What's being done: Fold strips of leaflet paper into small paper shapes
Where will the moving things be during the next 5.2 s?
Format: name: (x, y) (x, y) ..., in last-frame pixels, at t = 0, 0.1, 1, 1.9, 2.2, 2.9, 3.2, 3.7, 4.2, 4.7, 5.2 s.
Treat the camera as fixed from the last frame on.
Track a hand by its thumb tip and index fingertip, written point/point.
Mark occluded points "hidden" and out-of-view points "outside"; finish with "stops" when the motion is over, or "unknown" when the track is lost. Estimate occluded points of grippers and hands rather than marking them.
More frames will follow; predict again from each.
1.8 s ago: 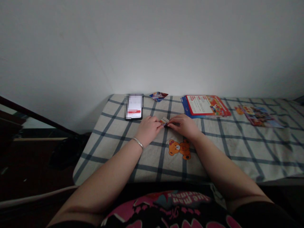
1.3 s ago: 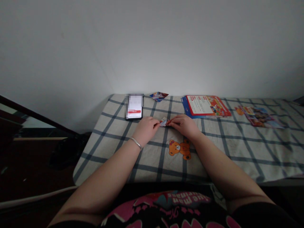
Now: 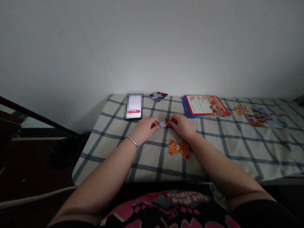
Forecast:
left hand: (157, 127)/(159, 124) (157, 127)/(159, 126) (155, 124)/(155, 125) (156, 124)/(154, 124) (162, 125)/(165, 118) (163, 124)/(163, 119) (162, 124)/(163, 118) (163, 124)/(163, 121) stops
right hand: (170, 122)/(170, 123) (169, 122)/(170, 123) (171, 122)/(172, 124) (171, 121)/(172, 124) (171, 122)/(172, 123) (168, 123)/(166, 120) (167, 123)/(165, 119) (166, 126)/(164, 122) (166, 126)/(165, 122) (166, 125)/(166, 122) (167, 127)/(165, 127)

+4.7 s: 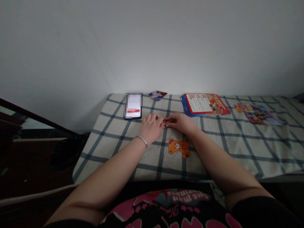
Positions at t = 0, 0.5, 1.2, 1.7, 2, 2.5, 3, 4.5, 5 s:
left hand: (163, 124)/(162, 121) (163, 124)/(161, 122) (162, 124)/(162, 121) (165, 127)/(163, 121) (165, 124)/(167, 117) (164, 129)/(165, 128) (164, 128)/(162, 129) (158, 126)/(157, 129) (161, 125)/(161, 123)
right hand: (166, 124)/(165, 121) (167, 126)/(165, 126) (176, 125)/(173, 127) (179, 124)/(174, 125) (171, 127)/(167, 126) (170, 127)/(167, 127) (170, 128)/(168, 128) (171, 127)/(168, 127) (168, 126)/(166, 125)

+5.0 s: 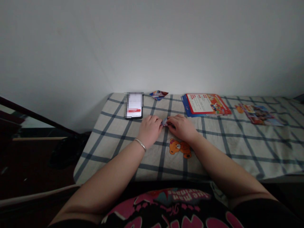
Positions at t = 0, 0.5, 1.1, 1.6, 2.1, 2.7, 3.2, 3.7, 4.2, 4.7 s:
left hand: (161, 125)/(162, 123) (164, 124)/(164, 119) (163, 122)/(163, 118) (163, 122)/(163, 119) (162, 125)/(165, 119) (161, 129)/(167, 126) (161, 130)/(166, 129) (160, 129)/(164, 130) (161, 130)/(163, 129) (161, 124)/(164, 120)
right hand: (169, 126)/(167, 125) (168, 126)/(166, 123) (168, 127)/(163, 123) (168, 126)/(164, 122) (171, 124)/(165, 120) (171, 125)/(164, 124) (167, 130)/(164, 124) (166, 131)/(163, 124) (166, 131)/(164, 123) (164, 126)/(164, 119)

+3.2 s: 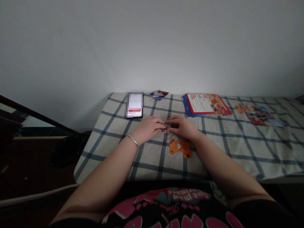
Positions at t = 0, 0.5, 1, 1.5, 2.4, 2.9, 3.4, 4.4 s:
left hand: (161, 130)/(166, 129) (160, 129)/(164, 130) (161, 130)/(163, 129) (161, 124)/(165, 120) (160, 126)/(158, 127) (161, 126)/(160, 120) (161, 121)/(161, 121) (163, 124)/(164, 126)
right hand: (167, 130)/(165, 124) (166, 131)/(163, 124) (166, 131)/(164, 123) (165, 126)/(164, 119) (165, 127)/(171, 126) (167, 126)/(170, 124) (168, 121)/(168, 121) (169, 124)/(168, 125)

